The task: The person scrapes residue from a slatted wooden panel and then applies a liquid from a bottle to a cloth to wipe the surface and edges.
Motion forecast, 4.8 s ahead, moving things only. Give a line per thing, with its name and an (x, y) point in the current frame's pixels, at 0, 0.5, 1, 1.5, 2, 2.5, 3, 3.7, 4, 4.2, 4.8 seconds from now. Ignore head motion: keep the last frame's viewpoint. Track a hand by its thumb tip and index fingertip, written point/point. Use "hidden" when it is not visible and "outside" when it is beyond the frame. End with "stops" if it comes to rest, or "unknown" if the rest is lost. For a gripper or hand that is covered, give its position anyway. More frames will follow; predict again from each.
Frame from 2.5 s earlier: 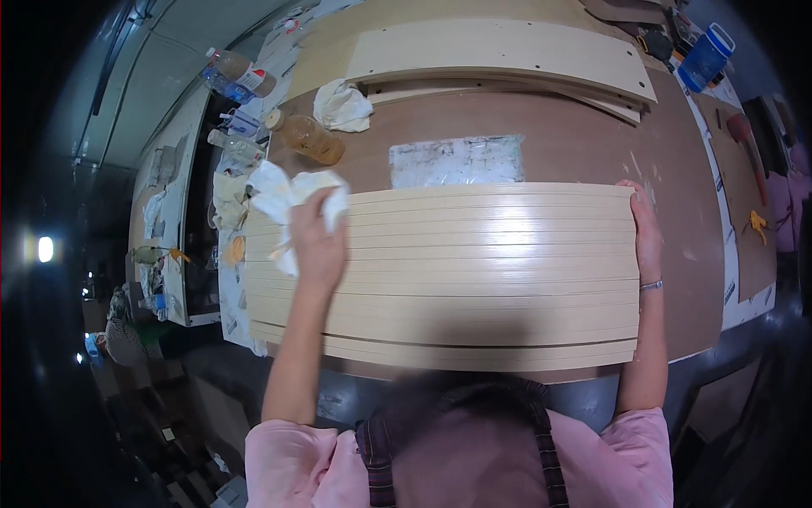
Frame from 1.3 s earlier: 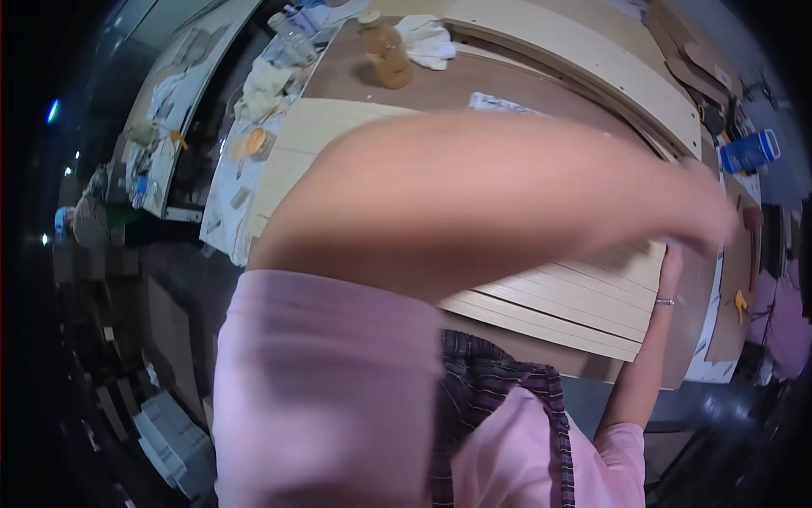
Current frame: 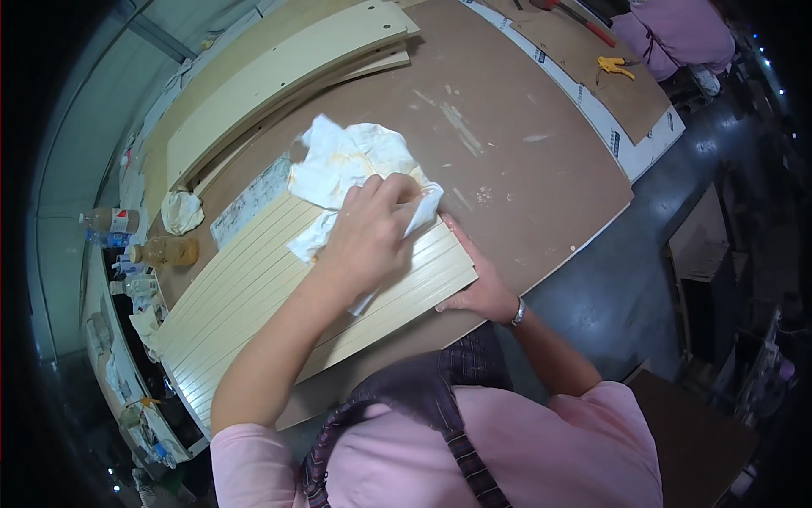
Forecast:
stained white wiping cloth: (355, 171) (377, 176) (376, 152) (346, 224) (380, 221) (429, 220) (394, 210) (249, 313) (224, 346) (222, 352) (196, 342)
plastic bottle of amber liquid: (167, 251) (167, 251) (167, 251) (167, 251) (167, 251) (167, 251) (167, 251) (167, 251) (167, 251) (167, 251) (179, 237)
slatted wooden panel: (304, 298) (305, 287) (304, 284) (308, 272) (298, 263) (310, 267) (306, 264) (301, 285) stops
left hand: (406, 240)/(417, 210) (397, 254)/(425, 227) (398, 207)/(426, 184) (377, 301)/(402, 263) (410, 306)/(435, 261) (425, 303)/(473, 261) (429, 294)/(441, 247) (230, 327)/(252, 306) (187, 342)/(208, 313) (185, 360)/(205, 329) (176, 353)/(183, 329)
right hand: (437, 310)/(447, 214) (434, 311)/(447, 216) (427, 312)/(441, 217) (428, 312)/(444, 218) (431, 300)/(439, 223) (437, 286)/(441, 226) (435, 298)/(448, 214) (425, 284)/(425, 181) (220, 301)/(198, 263) (207, 292)/(207, 285) (188, 251)/(185, 214)

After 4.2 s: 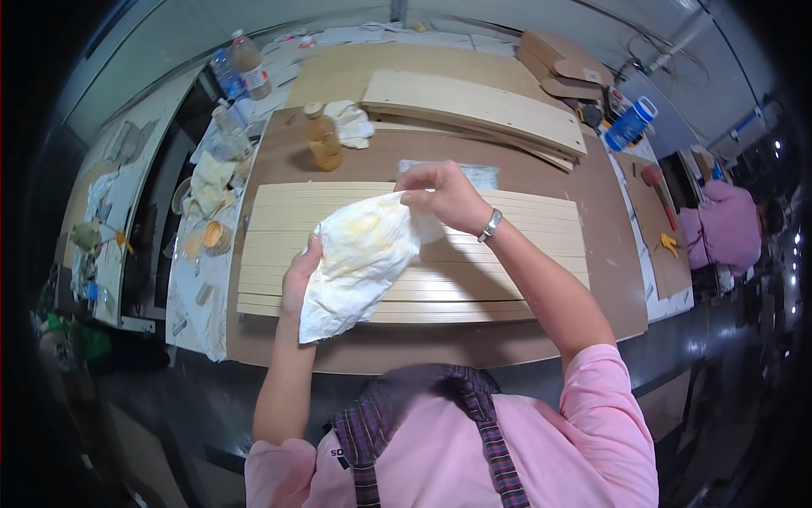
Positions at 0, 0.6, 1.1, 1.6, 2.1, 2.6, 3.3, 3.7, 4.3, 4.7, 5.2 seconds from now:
stained white wiping cloth: (362, 254) (306, 228) (307, 202) (321, 203) (326, 205) (319, 206) (381, 219) (498, 212) (516, 234) (552, 245) (535, 232)
plastic bottle of amber liquid: (322, 138) (324, 138) (331, 122) (363, 122) (376, 128) (365, 150) (341, 149) stops
slatted wooden panel: (416, 244) (416, 244) (416, 244) (416, 244) (416, 244) (416, 244) (416, 244) (416, 244) (433, 265) (439, 261) (435, 257)
left hand: (315, 230)/(362, 223) (263, 219)/(292, 207) (269, 178)/(301, 172) (283, 175)/(313, 175) (288, 178)/(315, 178) (276, 180)/(303, 179) (375, 290)/(395, 261) (501, 279)/(521, 251) (500, 303)/(528, 280) (531, 300)/(559, 289) (534, 283)/(554, 280)
right hand: (403, 198)/(400, 193) (324, 157)/(340, 128) (348, 140)/(335, 112) (370, 138)/(354, 122) (381, 138)/(367, 130) (368, 154)/(356, 145) (406, 158)/(407, 131) (576, 227)/(583, 212) (561, 230)/(572, 215) (578, 239)/(578, 224) (551, 321)/(578, 272)

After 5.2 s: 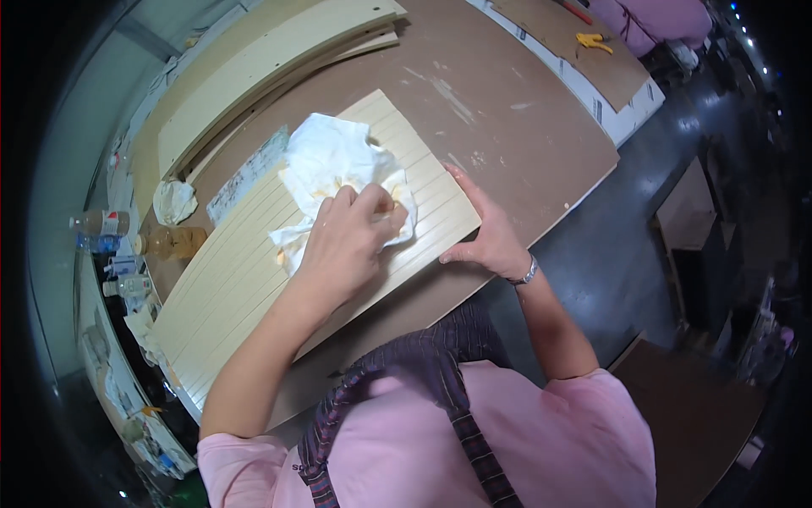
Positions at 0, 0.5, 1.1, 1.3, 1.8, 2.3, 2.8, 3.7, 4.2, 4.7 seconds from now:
stained white wiping cloth: (340, 178) (368, 160) (324, 214) (380, 196) (394, 192) (250, 316) (246, 326) (238, 342) (191, 409) (238, 346)
left hand: (384, 235)/(409, 211) (408, 217)/(432, 183) (362, 267)/(387, 241) (417, 264)/(447, 230) (445, 264)/(458, 234) (303, 362)/(302, 338) (297, 367)/(295, 345) (298, 374)/(303, 351) (222, 425)/(215, 414) (314, 350)/(283, 311)
right hand: (437, 265)/(450, 168) (430, 266)/(440, 175) (430, 262)/(442, 169) (431, 256)/(440, 169) (442, 231)/(450, 166) (449, 246)/(463, 168) (470, 192)/(467, 162) (488, 181)/(473, 157) (493, 179)/(475, 157) (495, 173)/(482, 154)

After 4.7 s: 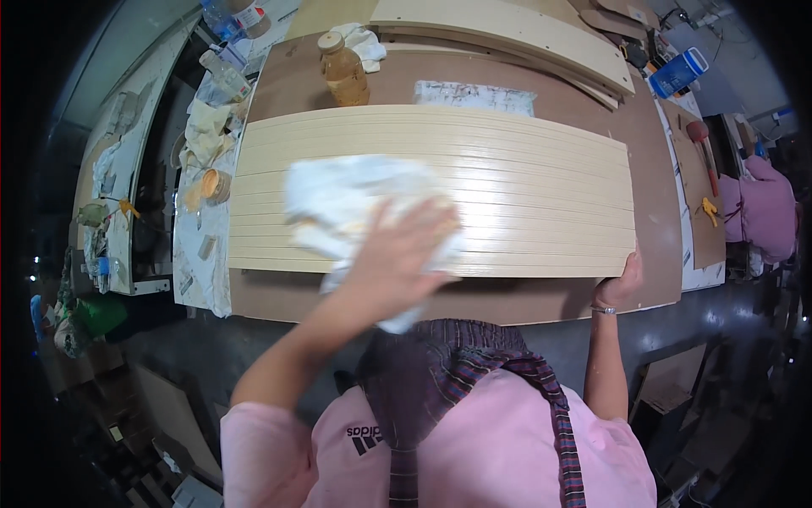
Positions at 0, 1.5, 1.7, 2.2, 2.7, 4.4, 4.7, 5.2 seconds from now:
stained white wiping cloth: (362, 216) (543, 121) (532, 119) (463, 102) (352, 121) (257, 139) (216, 160) (245, 143)
slatted wooden panel: (438, 190) (495, 193) (495, 197) (451, 195) (444, 198) (442, 198) (424, 181) (429, 187)
left hand: (445, 278)/(456, 223) (585, 164)/(598, 138) (569, 156)/(581, 138) (481, 150)/(499, 122) (395, 138)/(408, 113) (274, 160)/(296, 142) (221, 149)/(236, 126) (294, 171)/(311, 143)
right hand: (633, 250)/(630, 232) (620, 166)/(623, 143) (609, 152)/(604, 137) (613, 155)/(609, 145) (614, 153)/(611, 144) (617, 151)/(614, 142) (588, 147)/(596, 127) (474, 147)/(500, 114)

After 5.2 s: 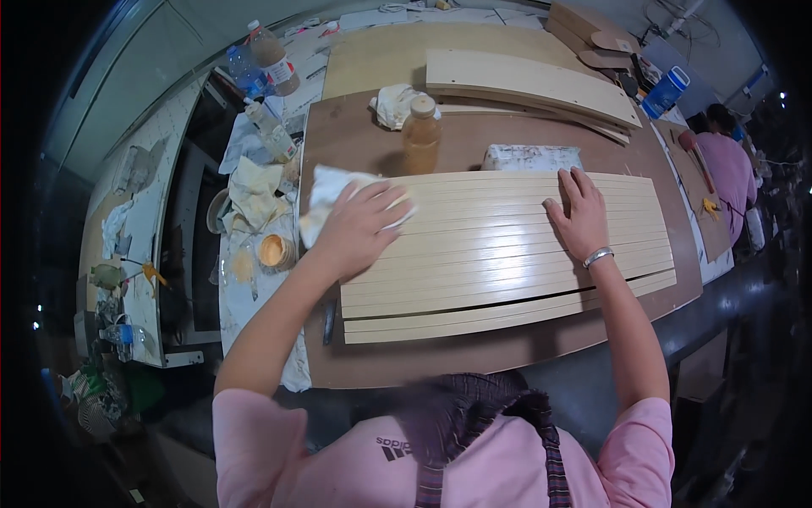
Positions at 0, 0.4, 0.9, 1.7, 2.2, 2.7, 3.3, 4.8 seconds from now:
stained white wiping cloth: (340, 203) (350, 201) (416, 184) (378, 203) (348, 229) (367, 216) (404, 162) (334, 203)
slatted wooden panel: (514, 241) (522, 243) (522, 247) (517, 248) (505, 257) (511, 256) hidden (513, 251)
left hand: (399, 233)/(416, 206) (409, 250)/(424, 226) (466, 244)/(484, 222) (400, 249)/(432, 247) (391, 263)/(417, 253) (429, 244)/(447, 235) (461, 187)/(478, 182) (374, 221)/(389, 209)
right hand: (550, 203)/(566, 172) (555, 210)/(571, 178) (553, 211)/(570, 179) (557, 214)/(574, 179) (538, 305)/(544, 240) (537, 303)/(542, 239) unknown

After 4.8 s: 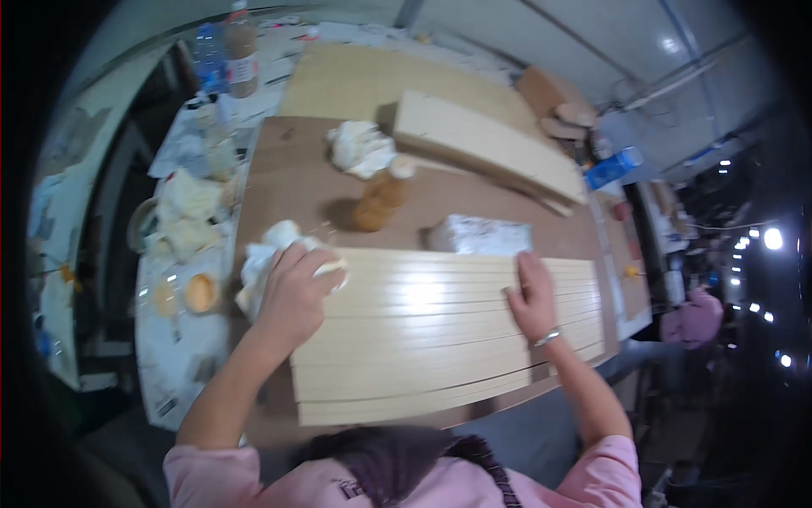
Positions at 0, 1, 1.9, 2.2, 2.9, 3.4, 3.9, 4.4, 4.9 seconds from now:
stained white wiping cloth: (279, 260) (253, 258) (256, 251) (296, 233) (291, 294) (254, 298) (256, 337) (257, 339) (272, 308)
left hand: (323, 288)/(341, 277) (255, 252)/(275, 239) (319, 283)/(337, 274) (348, 286)/(367, 280) (285, 304)/(305, 296) (260, 278)/(271, 265) (285, 298)/(274, 305) (287, 298)/(287, 302) (298, 278)/(304, 236)

